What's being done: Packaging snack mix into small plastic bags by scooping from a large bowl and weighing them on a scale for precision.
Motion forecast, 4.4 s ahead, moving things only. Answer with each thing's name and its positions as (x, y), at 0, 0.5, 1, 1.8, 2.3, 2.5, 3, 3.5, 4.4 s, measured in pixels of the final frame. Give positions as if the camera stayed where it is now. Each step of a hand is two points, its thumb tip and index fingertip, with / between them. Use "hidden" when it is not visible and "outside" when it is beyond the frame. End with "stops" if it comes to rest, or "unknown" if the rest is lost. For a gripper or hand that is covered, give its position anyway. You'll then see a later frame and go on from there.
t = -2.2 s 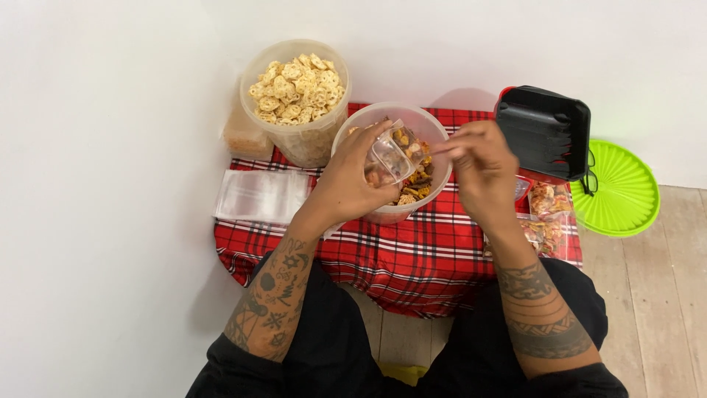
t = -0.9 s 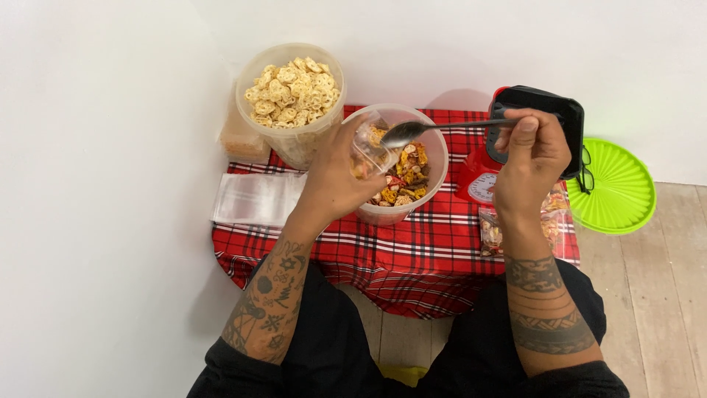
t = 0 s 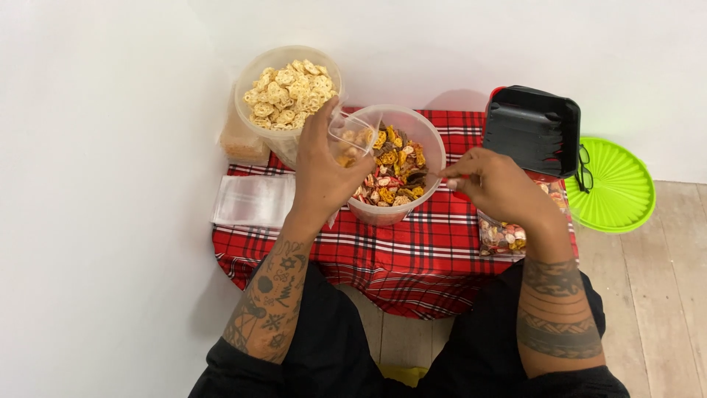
clear zip bag of snack mix: (349, 147) (358, 143) (529, 57) (567, 104) (554, 107) (552, 106) (554, 106) (553, 108) (473, 86)
left hand: (368, 157)/(336, 95) (381, 153)/(340, 83) (575, 118)/outside (575, 99)/(530, 90) (561, 97)/(524, 94) (559, 98)/(523, 95) (558, 100)/(522, 105) (565, 96)/(534, 107) (532, 105)/(441, 44)
right hand: (452, 183)/(446, 177) (450, 167)/(453, 135) (500, 139)/(524, 91) (589, 120)/(631, 94) (582, 118)/(618, 101) (573, 118)/(609, 104) (562, 120)/(593, 107) (571, 131)/(592, 109) (498, 140)/(505, 124)

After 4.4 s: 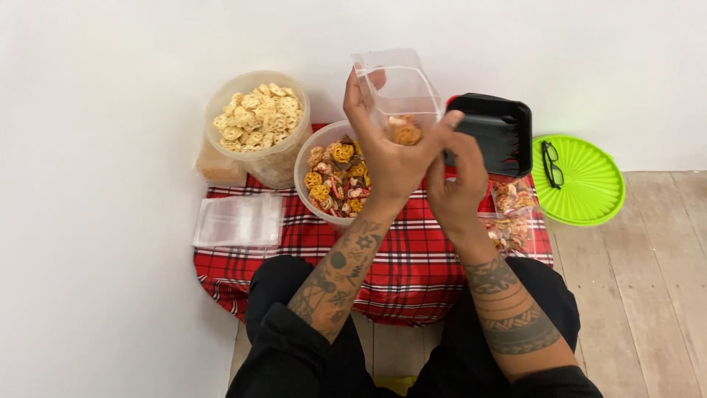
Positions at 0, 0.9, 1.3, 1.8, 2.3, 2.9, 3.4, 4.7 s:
clear zip bag of snack mix: (398, 105) (235, 163) (248, 159) (252, 160) (260, 158) (262, 157) (264, 158) (270, 159)
long metal spoon: (397, 190) (397, 190) (393, 193) (392, 170) (380, 181) stops
left hand: (453, 119)/(363, 69) (268, 156)/(202, 113) (276, 154)/(223, 113) (284, 153)/(232, 110) (292, 152)/(239, 108) (295, 154)/(245, 110) (296, 153)/(248, 109) (304, 158)/(258, 114)
right hand: (436, 152)/(437, 137) (431, 164)/(424, 151) (395, 203)/(389, 196) (384, 172)/(380, 162) (377, 183)/(376, 180) (375, 184)/(372, 178) (381, 174)/(380, 172) (378, 177)/(375, 176)

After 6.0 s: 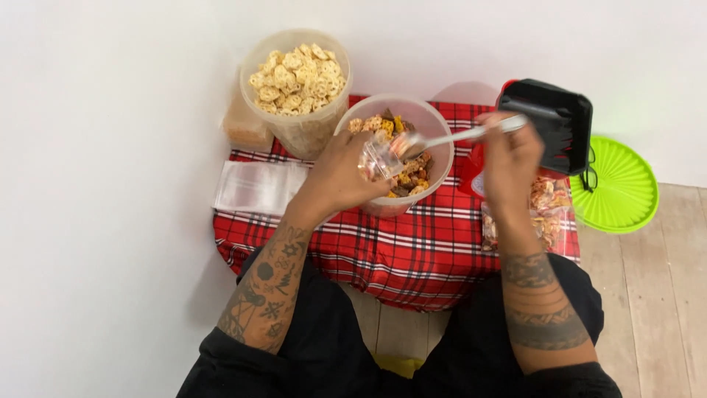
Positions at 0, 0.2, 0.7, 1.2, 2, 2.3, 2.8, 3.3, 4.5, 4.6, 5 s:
clear zip bag of snack mix: (372, 164) (380, 162) (378, 160) (380, 160) (380, 161) (380, 160) (379, 160) (379, 160) (370, 150) (363, 146) (356, 141)
long metal spoon: (458, 136) (414, 156) (411, 155) (414, 155) (414, 154) (409, 156) (409, 159) (409, 159) (462, 114) (467, 117) (435, 158)
left hand: (392, 193)/(371, 139) (401, 191)/(382, 133) (396, 189)/(381, 130) (396, 190)/(383, 130) (397, 192)/(386, 130) (396, 192)/(385, 130) (396, 192)/(384, 129) (397, 192)/(384, 129) (391, 177)/(370, 115) (380, 167)/(357, 114) (377, 159)/(349, 101)
right hand: (491, 121)/(477, 117) (416, 159)/(414, 150) (433, 150)/(427, 145) (429, 154)/(424, 149) (426, 158)/(423, 151) (425, 155)/(422, 148) (419, 159)/(417, 153) (420, 160)/(417, 153) (515, 115)/(505, 108) (516, 114)/(505, 106) (442, 153)/(440, 150)

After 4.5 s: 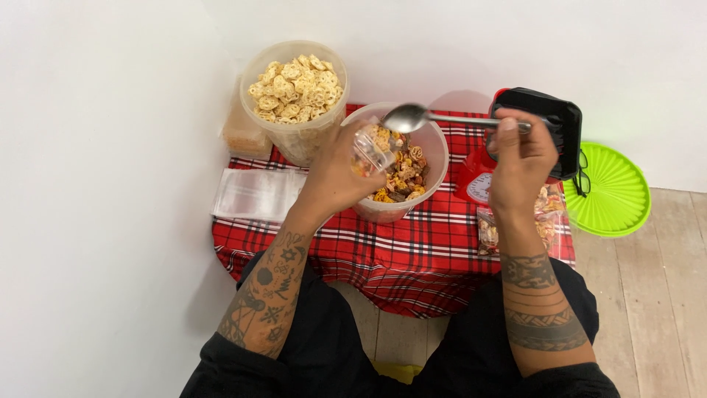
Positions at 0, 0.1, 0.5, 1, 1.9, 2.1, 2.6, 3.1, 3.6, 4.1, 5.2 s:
clear zip bag of snack mix: (368, 155) (361, 151) (354, 146) (354, 145) (372, 160) (375, 163) stops
long metal spoon: (456, 119) (462, 122) (432, 162) (440, 153) (488, 120) (461, 137) (409, 160) (412, 162) (413, 164) (411, 162) (423, 153)
left hand: (389, 181)/(368, 121) (377, 171)/(355, 120) (375, 163)/(347, 108) (374, 164)/(349, 108) (391, 182)/(370, 128) (400, 187)/(374, 137) (403, 186)/(384, 135) (401, 191)/(390, 135) (400, 192)/(392, 136) (399, 194)/(386, 134) (394, 195)/(386, 129)
right hand: (508, 119)/(498, 113) (508, 118)/(497, 111) (438, 157)/(436, 154) (467, 137)/(460, 138) (534, 107)/(518, 107) (502, 124)/(490, 121) (425, 155)/(420, 153) (427, 160)/(420, 155) (424, 165)/(419, 160) (423, 162)/(418, 160) (453, 148)/(442, 148)

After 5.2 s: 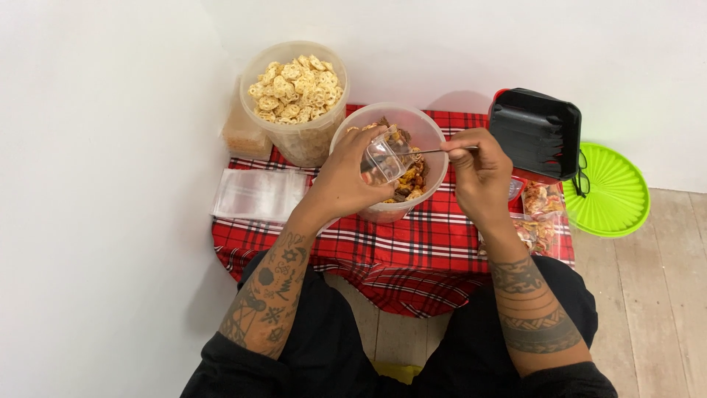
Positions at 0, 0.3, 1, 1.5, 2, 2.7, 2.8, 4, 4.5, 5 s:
clear zip bag of snack mix: (377, 164) (376, 163) (374, 162) (372, 160) (344, 143) (329, 131) (329, 133) (333, 144) (370, 163) (371, 168)
long metal spoon: (421, 153) (412, 159) (399, 166) (390, 163) (462, 132) (422, 178) (415, 172) (443, 143) (434, 144) (399, 168)
left hand: (393, 194)/(384, 129) (389, 192)/(385, 128) (395, 185)/(387, 121) (392, 185)/(387, 116) (364, 144)/(325, 95) (358, 132)/(314, 85) (357, 132)/(313, 87) (363, 150)/(324, 98) (395, 189)/(371, 134) (400, 183)/(385, 128)
right hand: (450, 147)/(440, 147) (429, 155)/(422, 155) (419, 160)/(415, 158) (412, 160)/(408, 156) (505, 122)/(487, 117) (424, 159)/(429, 162) (416, 167)/(420, 172) (470, 127)/(463, 133) (474, 127)/(456, 128) (416, 164)/(410, 162)

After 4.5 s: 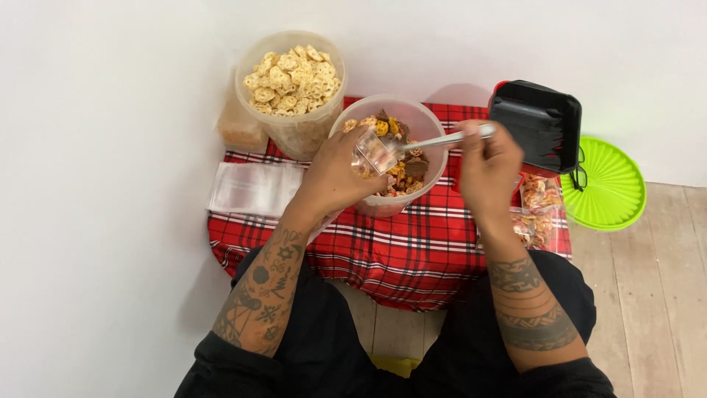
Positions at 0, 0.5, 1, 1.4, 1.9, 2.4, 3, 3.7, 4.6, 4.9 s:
clear zip bag of snack mix: (367, 160) (368, 165) (370, 161) (372, 162) (370, 164) (373, 154) (337, 142) (520, 93) (552, 106) (552, 107)
long metal spoon: (433, 142) (397, 165) (410, 154) (406, 157) (397, 165) (407, 158) (414, 185) hidden hidden hidden
left hand: (393, 187)/(368, 130) (397, 181)/(382, 124) (397, 184)/(383, 124) (401, 187)/(388, 124) (398, 187)/(387, 124) (390, 180)/(383, 110) (364, 146)/(326, 90) (576, 126)/(460, 2) (590, 125)/(528, 99) (586, 120)/(526, 100)
right hand: (474, 124)/(456, 125) (414, 161)/(408, 160) (434, 151)/(423, 146) (429, 154)/(421, 149) (413, 164)/(405, 160) (431, 152)/(422, 152) (426, 191)/(419, 189) (473, 162)/(500, 114) (548, 137)/(596, 115) (567, 129)/(611, 115)

